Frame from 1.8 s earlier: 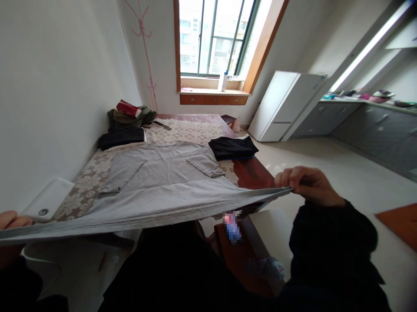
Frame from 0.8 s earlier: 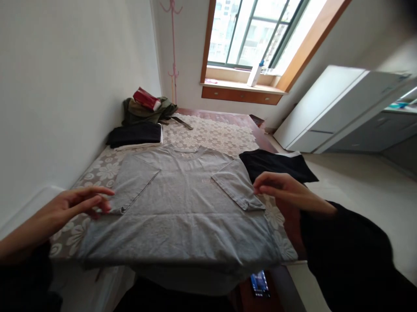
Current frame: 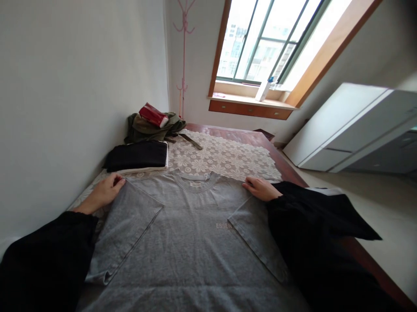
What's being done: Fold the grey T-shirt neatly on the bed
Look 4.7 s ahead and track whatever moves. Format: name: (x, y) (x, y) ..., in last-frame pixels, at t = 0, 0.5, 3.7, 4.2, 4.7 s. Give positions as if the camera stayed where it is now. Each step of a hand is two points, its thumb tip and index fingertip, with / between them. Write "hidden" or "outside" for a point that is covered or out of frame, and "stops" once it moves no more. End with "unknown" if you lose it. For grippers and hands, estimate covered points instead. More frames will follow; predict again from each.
grey T-shirt: (189, 247) (187, 246) (186, 293) (188, 262) (188, 260)
right hand: (243, 185)/(246, 188) (244, 180)/(246, 183) outside (290, 244)/(284, 232) (263, 228)/(267, 228)

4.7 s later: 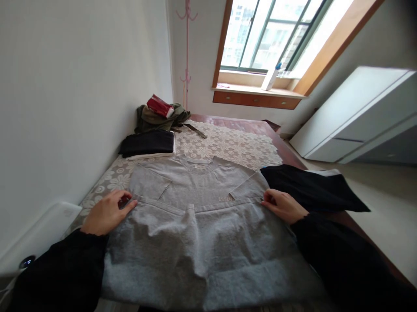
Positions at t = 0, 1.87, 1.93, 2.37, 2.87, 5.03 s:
grey T-shirt: (195, 225) (197, 202) (196, 201) (196, 199) (194, 198) (198, 197)
left hand: (135, 201)/(130, 201) (124, 154)/(120, 155) (130, 154)/(126, 156) (136, 157)/(132, 156) (114, 224)/(108, 226) (98, 183)/(103, 180)
right hand: (261, 203)/(265, 203) (273, 160)/(275, 159) (266, 160)/(269, 159) (254, 156)/(258, 155) (285, 232)/(294, 240) (299, 199)/(293, 197)

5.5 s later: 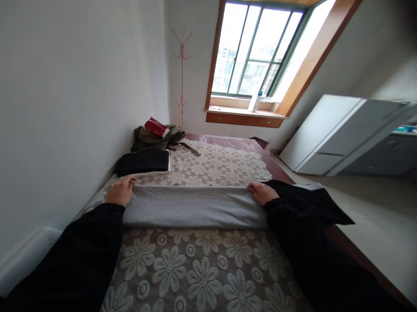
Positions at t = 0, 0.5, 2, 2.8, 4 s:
left hand: (132, 182)/(135, 180) (189, 209)/(190, 193) (191, 226)/(193, 196) stops
right hand: (252, 190)/(249, 189) (198, 211)/(194, 196) (193, 229)/(191, 198) unknown

